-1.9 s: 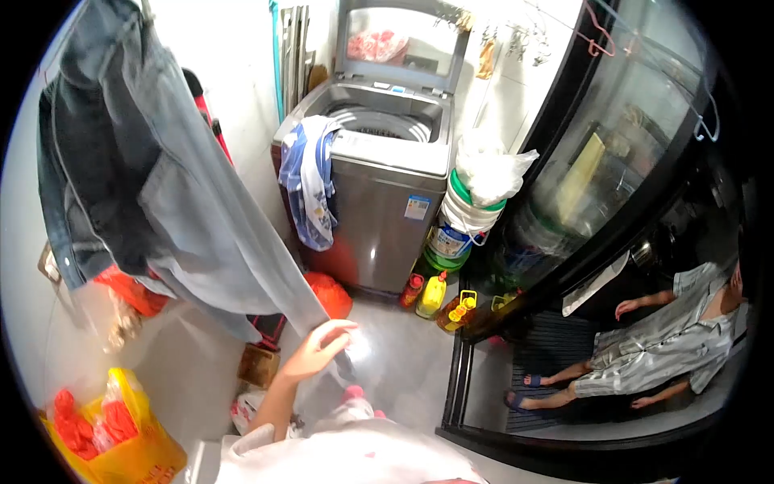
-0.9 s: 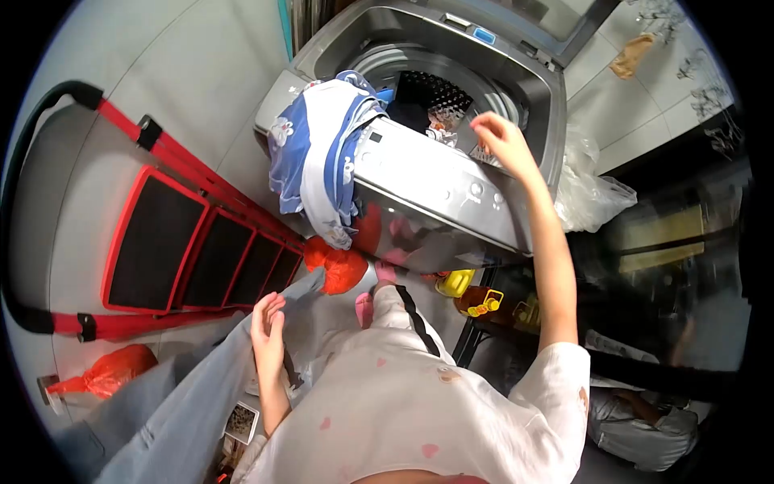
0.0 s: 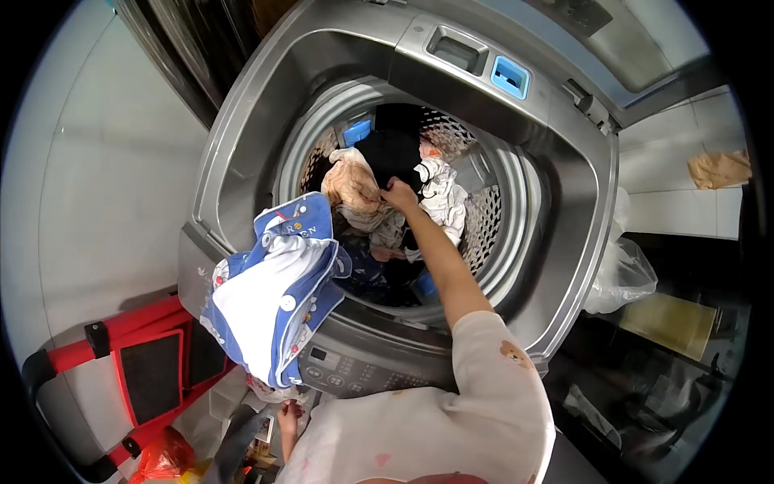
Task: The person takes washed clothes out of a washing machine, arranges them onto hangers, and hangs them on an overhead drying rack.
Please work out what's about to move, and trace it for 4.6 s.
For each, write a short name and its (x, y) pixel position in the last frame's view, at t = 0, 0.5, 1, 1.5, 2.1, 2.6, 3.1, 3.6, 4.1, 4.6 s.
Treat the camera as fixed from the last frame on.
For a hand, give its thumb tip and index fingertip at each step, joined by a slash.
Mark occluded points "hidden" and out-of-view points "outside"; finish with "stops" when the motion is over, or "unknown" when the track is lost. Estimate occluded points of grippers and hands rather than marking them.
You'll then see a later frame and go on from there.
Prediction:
black drawstring pants: (392, 151) (387, 157) (405, 281) outside outside outside outside outside outside outside
left hand: (291, 402)/(295, 401) (292, 400)/(295, 399) (229, 390)/(234, 383) outside outside outside outside outside outside outside
right hand: (381, 194)/(390, 186) (392, 168)/(398, 172) (475, 135)/(474, 141) unknown

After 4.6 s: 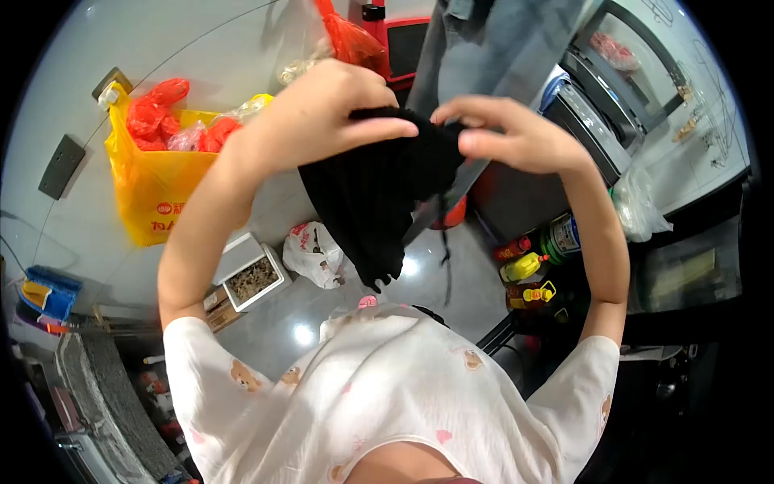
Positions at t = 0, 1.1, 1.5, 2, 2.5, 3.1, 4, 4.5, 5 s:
black drawstring pants: (375, 188) (387, 148) (381, 126) (356, 134) (314, 170) (285, 173) (321, 223) (288, 180) (276, 129)
pink clothes hanger: hidden hidden hidden hidden hidden outside (505, 120) (528, 7) outside
left hand: (403, 130)/(382, 111) (273, 82)/(271, 76) (260, 51)/(246, 46) (121, 85)/(157, 56) (269, 32)/(259, 23) (195, 61)/(189, 48) (282, 123)/(284, 85) outside/(221, 2) unknown
right hand: (456, 145)/(441, 130) (541, 76)/(510, 67) (553, 59)/(535, 51) (591, 17)/(581, 19) unknown

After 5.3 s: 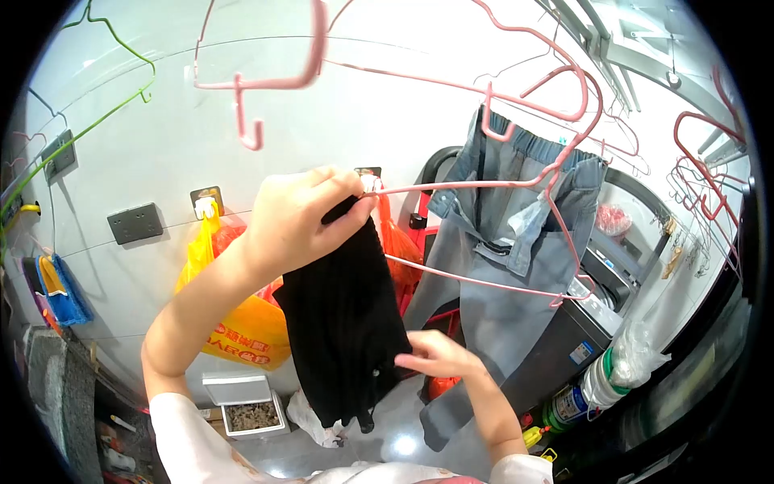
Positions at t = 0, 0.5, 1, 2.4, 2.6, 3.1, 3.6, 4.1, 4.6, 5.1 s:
black drawstring pants: (345, 321) (359, 354) (395, 372) (488, 202) (482, 200) (495, 232) stops
pink clothes hanger: (502, 224) (441, 276) (469, 287) hidden hidden hidden hidden hidden hidden hidden
left hand: (363, 202)/(354, 198) (287, 244)/(270, 249) (292, 263)/(274, 270) (323, 245)/(327, 206) (324, 247)/(328, 210) (339, 328)/(357, 309) (377, 310)/(380, 301) (472, 319)/(463, 315) (552, 345)/(560, 326) (535, 301)/(535, 301)
right hand: (396, 359)/(409, 349) (485, 376)/(498, 366) (568, 379)/(579, 369) (585, 64)/(598, 70) (581, 66)/(595, 72) (640, 320)/(645, 243) (649, 430)/(655, 399) (677, 401)/(678, 378) (687, 315)/(684, 297) (584, 274)/(581, 268)

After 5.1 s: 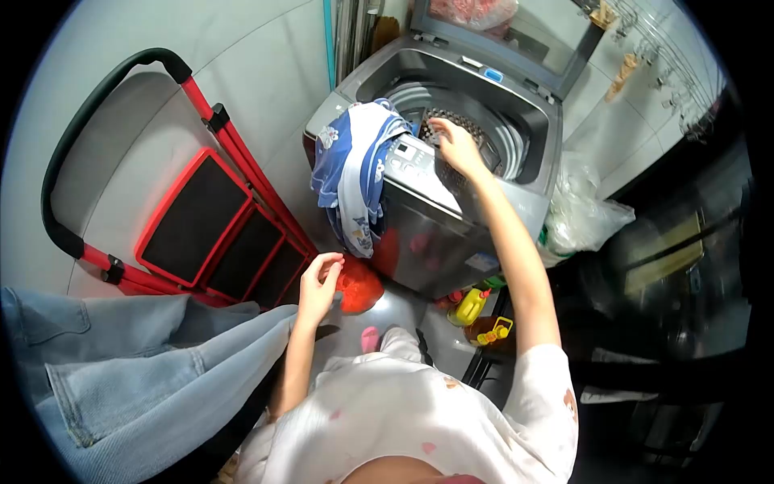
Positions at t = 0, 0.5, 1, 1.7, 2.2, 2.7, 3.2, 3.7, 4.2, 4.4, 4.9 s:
blue and white pajama shirt: (357, 169) (368, 151) (348, 201) (344, 308) (371, 402) (369, 438) (294, 463) (282, 467) outside outside outside
left hand: (337, 265)/(339, 258) (329, 215)/(328, 208) (295, 116)/(313, 114) (310, 396)/(286, 372) outside/(340, 479) outside unknown
right hand: (440, 138)/(431, 124) (410, 89)/(408, 86) (372, 165)/(357, 111) (317, 290)/(325, 299) (364, 440)/(331, 421) (377, 426)/(360, 408) outside outside outside outside unknown

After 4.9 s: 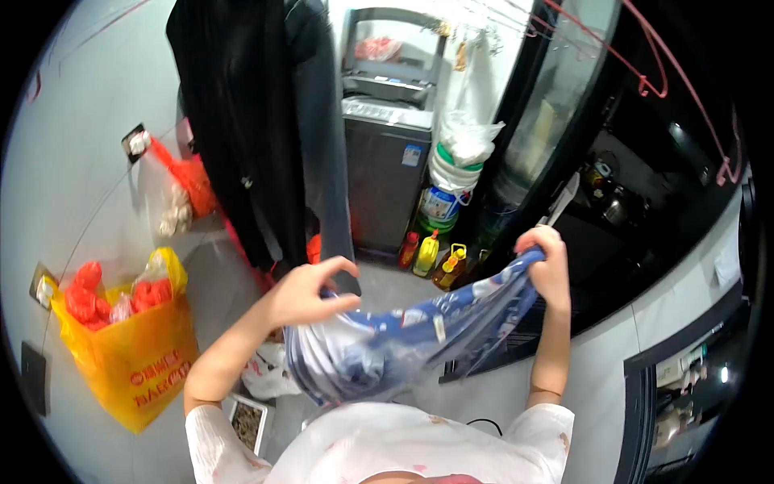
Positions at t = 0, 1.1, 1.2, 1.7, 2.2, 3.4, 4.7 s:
blue and white pajama shirt: (405, 339) (471, 342) (464, 338) (381, 332) (381, 254) (405, 284) (421, 295)
pink clothes hanger: (683, 91) (701, 130) (681, 111) (704, 172) (535, 330) (520, 273) (464, 245)
left hand: (353, 302)/(357, 275) (513, 267)/(506, 249) (517, 259)/(505, 240) (419, 246)/(430, 229) (442, 163)/(430, 158) (453, 217)/(467, 202) (362, 194)/(366, 184)

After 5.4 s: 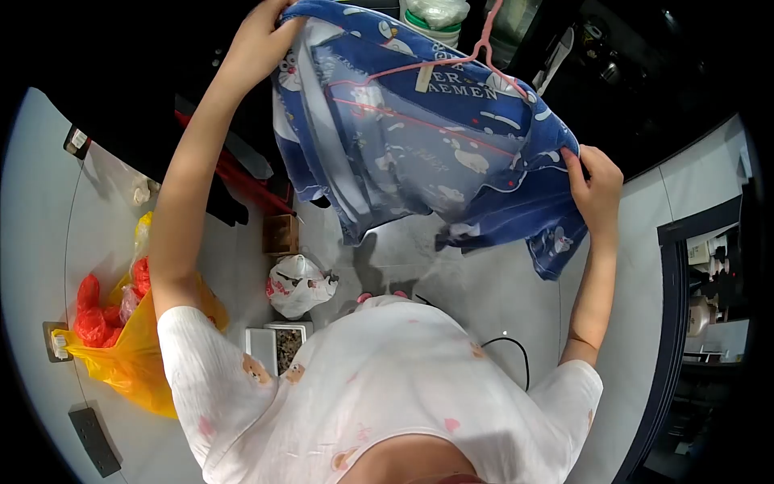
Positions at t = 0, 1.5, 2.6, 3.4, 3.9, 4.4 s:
blue and white pajama shirt: (417, 133) (468, 170) (454, 143) outside outside hidden
pink clothes hanger: (453, 91) (569, 93) (530, 47) hidden hidden hidden
left hand: (297, 19)/(292, 19) (372, 68)/(378, 35) (335, 19)/(320, 9) (174, 200)/(163, 180) (221, 210)/(207, 181) (396, 215)/(431, 169)
right hand: (566, 148)/(578, 160) (609, 169)/(612, 180) (609, 149)/(622, 154) unknown

